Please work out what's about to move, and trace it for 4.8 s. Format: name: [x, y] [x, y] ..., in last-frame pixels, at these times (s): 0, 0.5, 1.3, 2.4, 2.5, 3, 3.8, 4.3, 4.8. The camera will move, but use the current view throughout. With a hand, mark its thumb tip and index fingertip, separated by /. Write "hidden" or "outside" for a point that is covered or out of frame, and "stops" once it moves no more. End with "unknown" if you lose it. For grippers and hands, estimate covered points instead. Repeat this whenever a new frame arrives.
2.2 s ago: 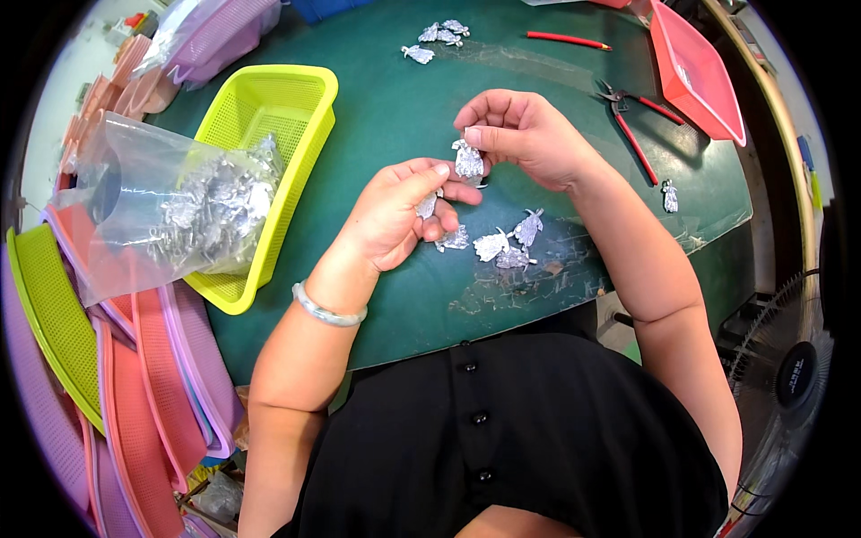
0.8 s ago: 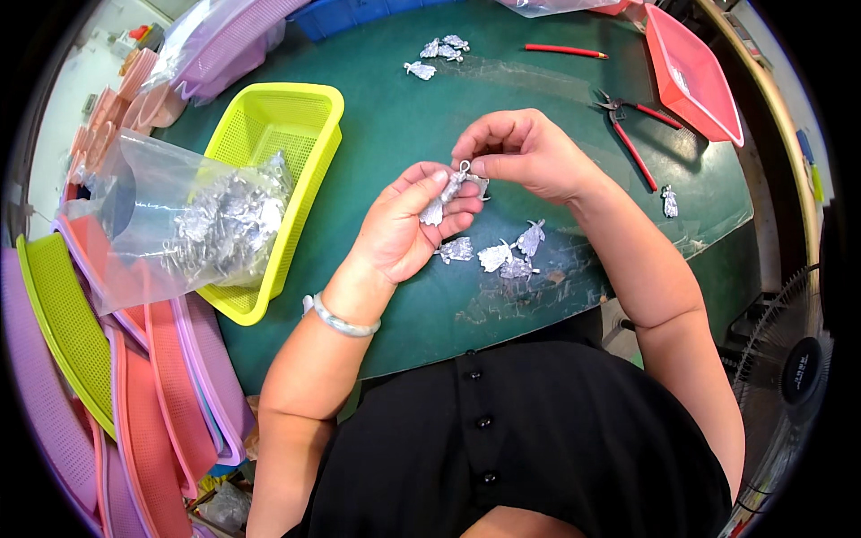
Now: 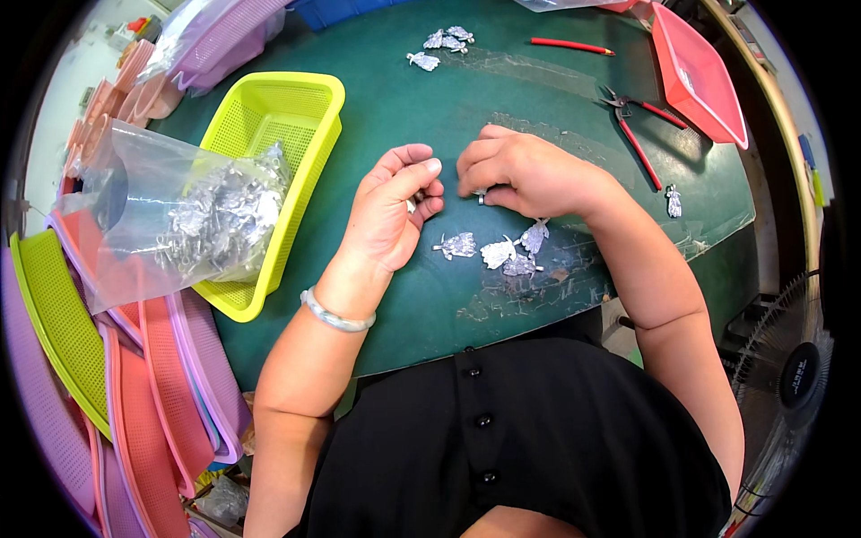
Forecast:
bunch of silver metal pendants: [414, 203] [436, 211] [434, 215] [441, 222] [441, 222] [399, 190] [422, 202] [437, 220] [447, 224]
silver metal pendant: [480, 192] [466, 167] [470, 176] [474, 187] [473, 188] [401, 182] hidden hidden hidden
silver metal pendant: [457, 246] [457, 246] [457, 246] [457, 246] [457, 246] [457, 246] [448, 162] [470, 183] [471, 190]
left hand: [425, 162]/[427, 152] [449, 172]/[460, 176] [445, 172]/[458, 181] [464, 193]/[469, 178] [464, 194]/[469, 178] [394, 144]/[401, 150] [441, 166]/[446, 169] [458, 180]/[467, 186] [466, 179]/[481, 183]
right hand: [494, 201]/[467, 189] [476, 145]/[463, 140] [473, 143]/[461, 129] [478, 158]/[449, 121] [477, 159]/[449, 121] [473, 246]/[439, 196] [471, 150]/[455, 127] [471, 148]/[453, 122] [469, 158]/[451, 131]

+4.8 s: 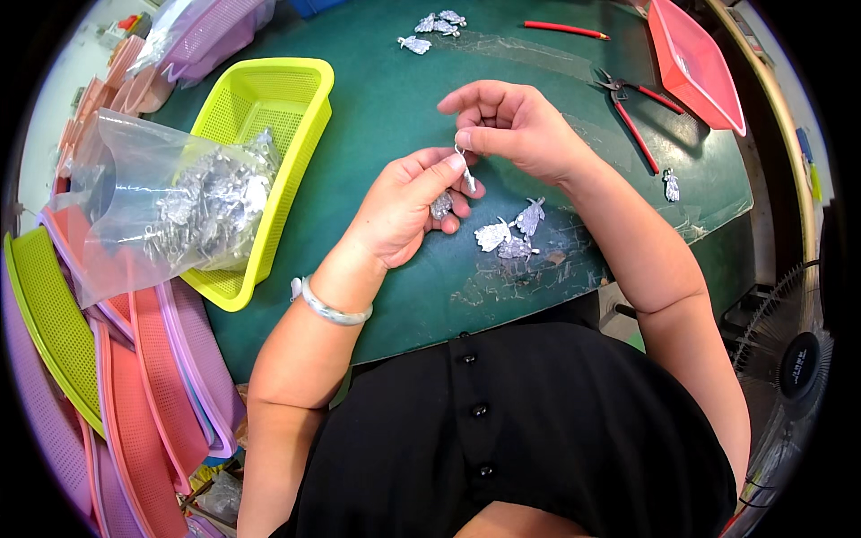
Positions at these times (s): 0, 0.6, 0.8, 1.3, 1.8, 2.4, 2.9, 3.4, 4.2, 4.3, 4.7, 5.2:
bunch of silver metal pendants: [440, 206] [413, 182] [411, 182] [430, 195] [431, 198] [436, 196] [440, 202] [438, 202] stops
silver metal pendant: [464, 171] [423, 155] [419, 157] hidden hidden hidden hidden hidden hidden hidden hidden hidden
silver metal pendant: [530, 217] [503, 198] [493, 192] [469, 176] [466, 157] [467, 155] [464, 167] [458, 177] stops
silver metal pendant: [492, 235] [492, 235] [490, 237] [500, 216] stops
silver metal pendant: [515, 247] [515, 247] [518, 236] [524, 206] stops
left hand: [458, 159]/[474, 164] [397, 126]/[454, 128] [396, 127]/[443, 130] [451, 166]/[458, 169] [448, 161]/[455, 161] [453, 154]/[464, 162] [452, 152]/[476, 175] [445, 155]/[475, 178] [442, 153]/[472, 175] stops
right hand: [462, 138]/[443, 111] [513, 228]/[492, 204] [506, 237]/[479, 217] [485, 179]/[447, 138] [480, 131]/[447, 105] [477, 132]/[450, 102] [474, 146]/[441, 109] [467, 152]/[438, 122] stops

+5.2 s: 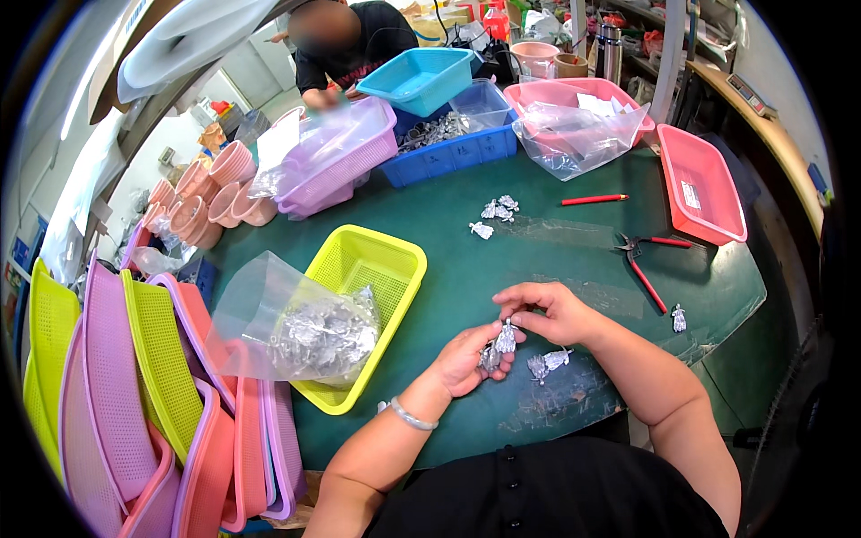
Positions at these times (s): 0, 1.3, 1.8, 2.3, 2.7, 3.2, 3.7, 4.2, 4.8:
bunch of silver metal pendants: [490, 356] [477, 337] [477, 338] [477, 333] [483, 341] [475, 336] stops
silver metal pendant: [506, 338] [486, 315] [487, 315] hidden hidden hidden hidden hidden hidden
silver metal pendant: [537, 367] [518, 329] [520, 329] [517, 310] [507, 308] [499, 315] [497, 319] [493, 328] [495, 313]
left hand: [496, 321]/[519, 338] [471, 302]/[500, 310] [471, 301]/[500, 310] [470, 305]/[494, 306] [491, 314]/[497, 315] [479, 304]/[484, 310] [479, 304]/[483, 311] [481, 304]/[487, 309] [484, 311]/[489, 312]
right hand: [517, 318]/[498, 301] [535, 330]/[505, 301] [535, 333]/[509, 312] [528, 319]/[504, 279] [516, 315]/[504, 280] [517, 306]/[503, 281] [515, 311]/[500, 288] [511, 324]/[496, 300] [511, 314]/[500, 285]

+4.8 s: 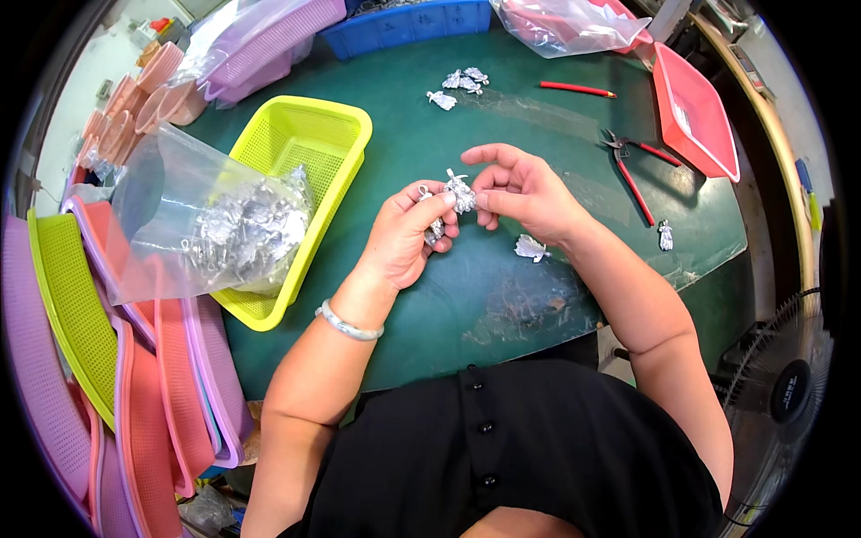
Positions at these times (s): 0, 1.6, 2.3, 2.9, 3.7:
bunch of silver metal pendants: [433, 225] [432, 228] [433, 229] [442, 238] [453, 231]
silver metal pendant: [460, 195] [460, 199] [461, 201] [474, 215] [483, 224]
left hand: [446, 192]/[450, 195] [448, 197]/[444, 197] [449, 201]/[448, 200] [462, 213]/[462, 213] [483, 218]/[481, 226]

